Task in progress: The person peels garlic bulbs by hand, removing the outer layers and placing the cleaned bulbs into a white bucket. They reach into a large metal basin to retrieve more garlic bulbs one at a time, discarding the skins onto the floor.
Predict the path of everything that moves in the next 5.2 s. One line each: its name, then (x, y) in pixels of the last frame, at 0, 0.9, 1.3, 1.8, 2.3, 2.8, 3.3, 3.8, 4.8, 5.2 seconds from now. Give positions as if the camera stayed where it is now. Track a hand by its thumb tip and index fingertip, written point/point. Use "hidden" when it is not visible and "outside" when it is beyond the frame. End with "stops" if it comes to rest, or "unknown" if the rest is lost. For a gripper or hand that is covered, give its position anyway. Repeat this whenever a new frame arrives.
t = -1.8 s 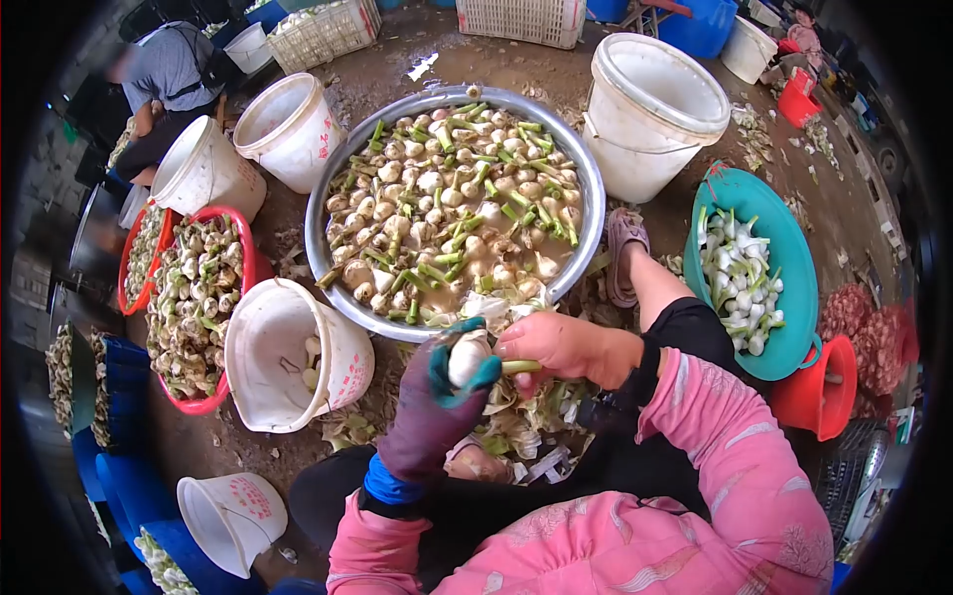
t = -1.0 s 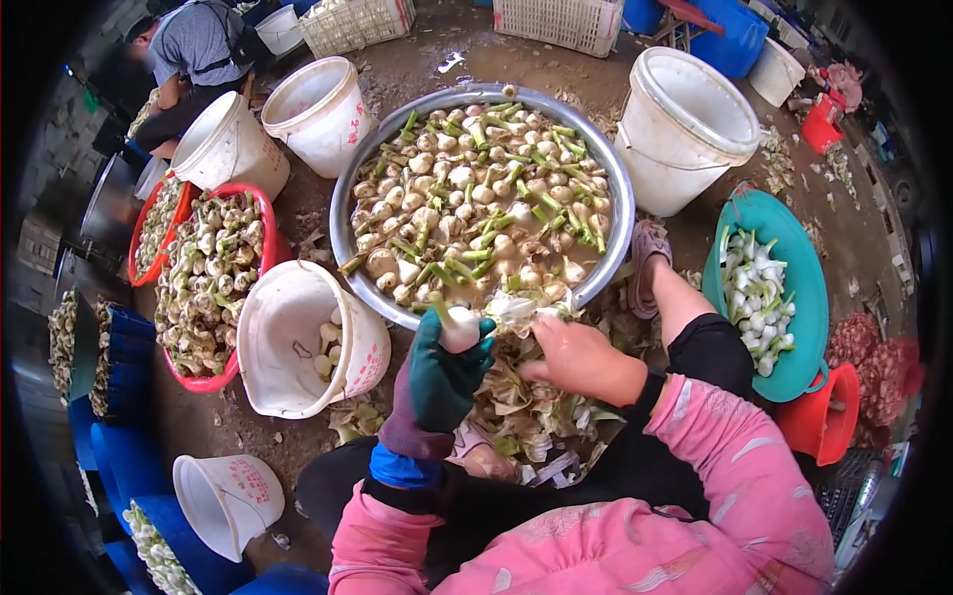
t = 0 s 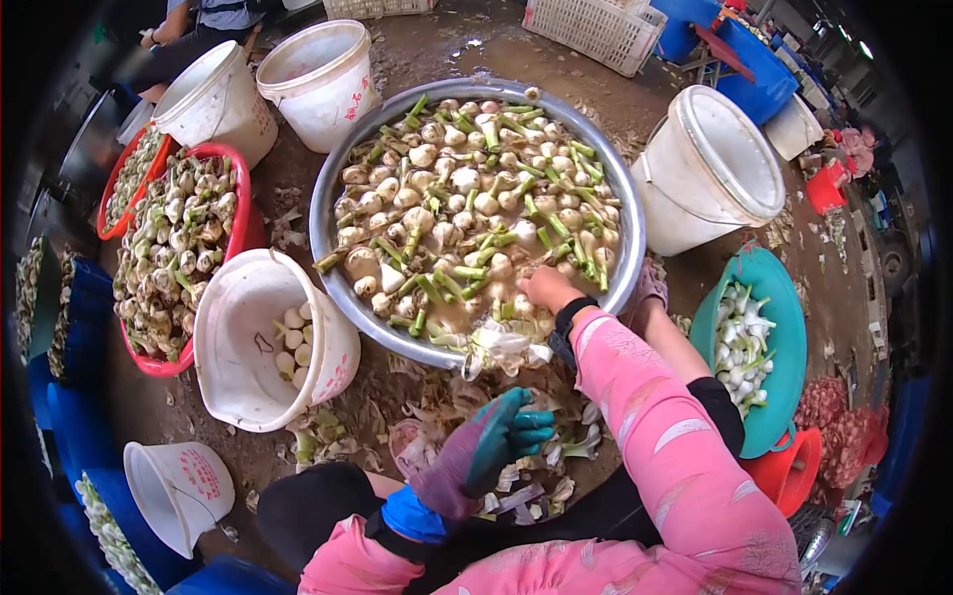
clump of garlic skins: (505, 345) (491, 344) (471, 331) (516, 406) hidden hidden hidden hidden hidden hidden
large garlic bulb with green stalk: hidden hidden hidden hidden (485, 316) (470, 383) (492, 414) (443, 350) (461, 386) (448, 397)
left hand: (510, 391)/(533, 394) (325, 356)/(368, 336) (322, 336)/(357, 327) (290, 353)/(329, 338) (322, 346)/(359, 337) (428, 367)/(486, 365) (459, 402)/(520, 405) (432, 355)/(444, 334) (431, 373)/(472, 346) (390, 361)/(473, 357)
right hand: (524, 284)/(536, 285) (507, 321)/(530, 325) (487, 319)/(486, 317) (544, 362)/(544, 359) (498, 327)/(502, 324) (515, 379)/(493, 357) (552, 418)/(548, 412) (524, 375)/(529, 352) (574, 350)/(580, 351) (560, 396)/(546, 386)

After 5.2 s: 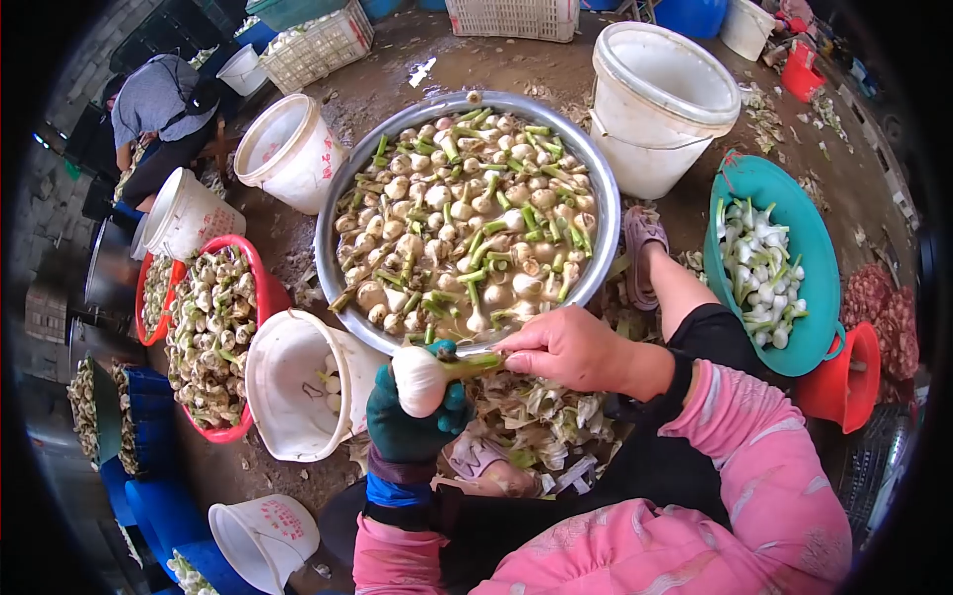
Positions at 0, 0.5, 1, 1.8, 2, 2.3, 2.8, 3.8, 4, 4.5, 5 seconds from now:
large garlic bulb with green stalk: (421, 379) (459, 362) (461, 379) (459, 375) (465, 377) (467, 392) (509, 373) hidden hidden (536, 326) (539, 240)
left hand: (373, 362)/(436, 342) (444, 370)/(465, 348) (471, 363)/(465, 335) (466, 388)/(467, 365) (441, 369)/(472, 338) (420, 376)/(458, 344) (454, 381)/(497, 359) (397, 366)/(423, 354) (420, 362)/(448, 348) (399, 368)/(428, 354) (311, 381)/(336, 360)
right hand: (518, 357)/(510, 352) (526, 374)/(525, 369) (565, 239)/(558, 253) (526, 378)/(511, 387) (509, 362)/(521, 395) (516, 405)/(533, 420) (537, 318)/(507, 332) (573, 356)/(584, 345) (517, 366)/(532, 363) (576, 291)/(574, 305) (545, 258)/(551, 257)

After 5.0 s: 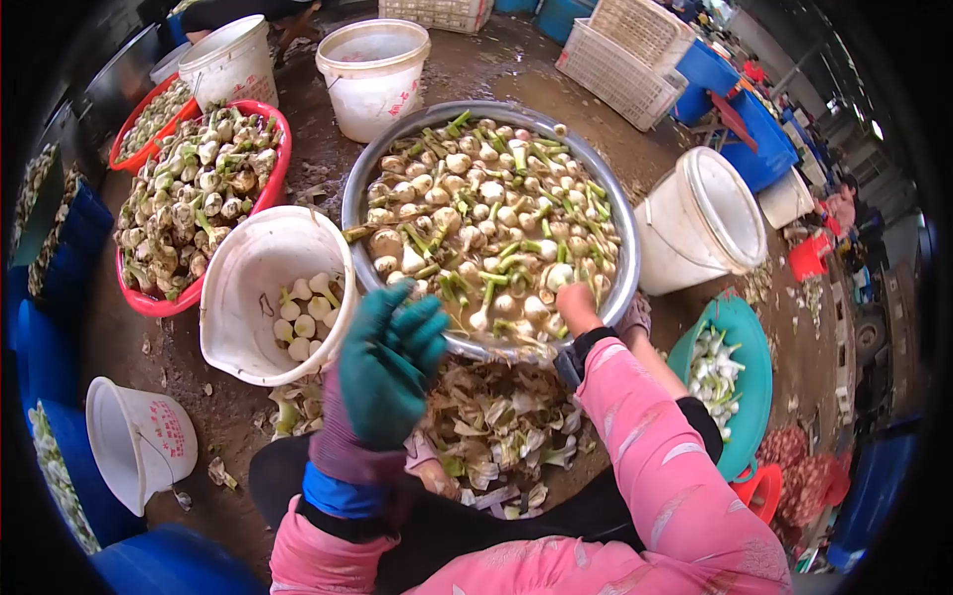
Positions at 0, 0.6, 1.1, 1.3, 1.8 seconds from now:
large garlic bulb with green stalk: (558, 278) (540, 269) (570, 245) (568, 256) (563, 284)
left hand: (375, 294)/(407, 286) (430, 292)/(457, 295) (468, 329)/(494, 331) (458, 323)/(480, 327) (476, 320)/(499, 326)
right hand: (556, 296)/(559, 297) (577, 294)/(560, 302) (583, 269)/(582, 274) (537, 304)/(539, 308) (599, 302)/(596, 311)

